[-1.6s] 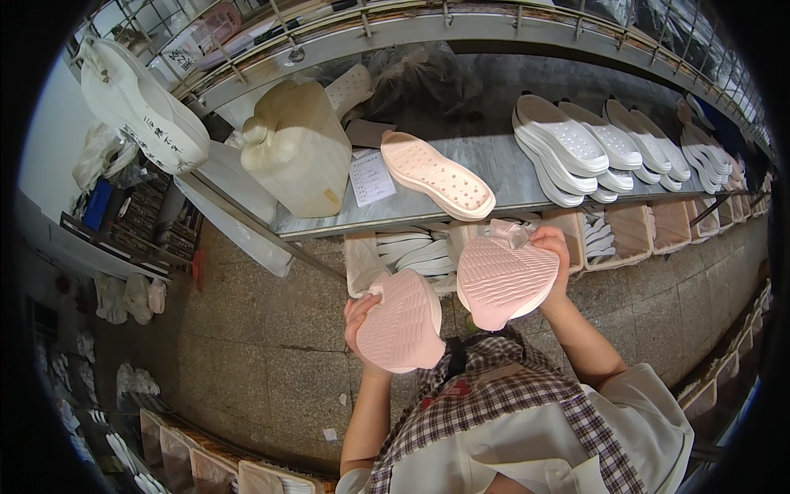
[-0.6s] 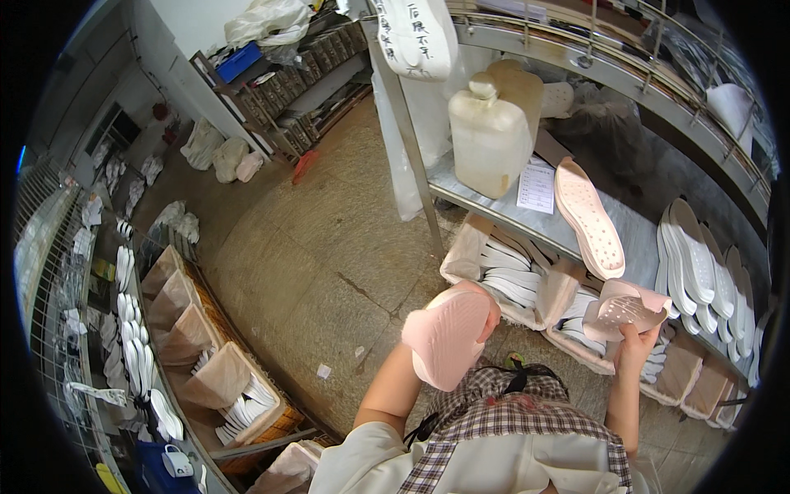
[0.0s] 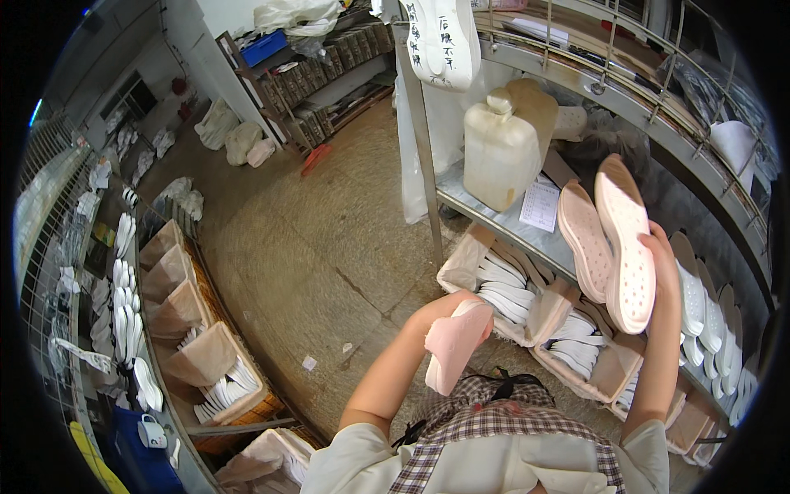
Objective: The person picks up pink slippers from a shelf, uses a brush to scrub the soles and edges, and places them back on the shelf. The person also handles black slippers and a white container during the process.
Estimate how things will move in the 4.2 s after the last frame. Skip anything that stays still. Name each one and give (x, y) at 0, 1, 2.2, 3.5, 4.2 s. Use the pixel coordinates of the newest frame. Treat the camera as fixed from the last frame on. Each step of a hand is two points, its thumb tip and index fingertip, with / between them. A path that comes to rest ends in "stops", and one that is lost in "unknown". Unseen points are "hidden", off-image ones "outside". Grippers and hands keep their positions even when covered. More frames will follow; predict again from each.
pink slipper sole: (457, 343) (618, 482) hidden hidden hidden
pink slipper sole: (627, 245) (679, 330) hidden hidden hidden
left hand: (477, 338)/(480, 339) (624, 464)/(627, 464) unknown
right hand: (641, 242)/(639, 225) outside/(622, 484) unknown

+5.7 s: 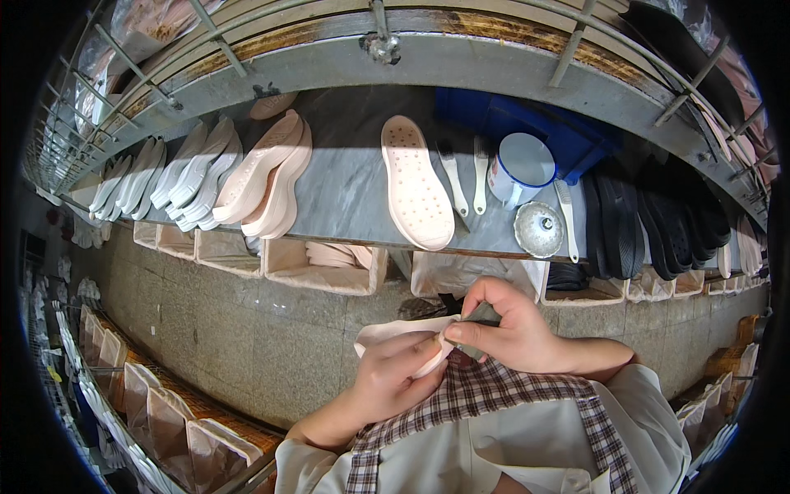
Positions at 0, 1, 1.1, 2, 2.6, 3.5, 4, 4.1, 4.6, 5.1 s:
pink slipper sole: (413, 332) (419, 334) (421, 335) (423, 353) (428, 349) (419, 342) (423, 341) (421, 342) (427, 341) (428, 346)
gray-green sandpaper piece: (474, 322) (474, 329) (478, 327) (482, 339) (480, 346) (479, 343) (481, 342) (481, 339) stops
left hand: (440, 364)/(447, 337) (437, 370)/(445, 347) (438, 372)/(444, 349) (428, 384)/(429, 349) (438, 384)/(441, 362) (441, 381)/(450, 362) (442, 379)/(452, 359) (441, 380)/(453, 360) (443, 383)/(446, 357) (440, 384)/(440, 358)
right hand: (450, 334)/(466, 318) (447, 339)/(456, 333) (448, 338)/(456, 332) (451, 357)/(462, 336) (444, 361)/(462, 345) (445, 352)/(466, 342) (446, 355)/(466, 344) (445, 350)/(466, 341) (450, 356)/(469, 345) (452, 349)/(472, 342)

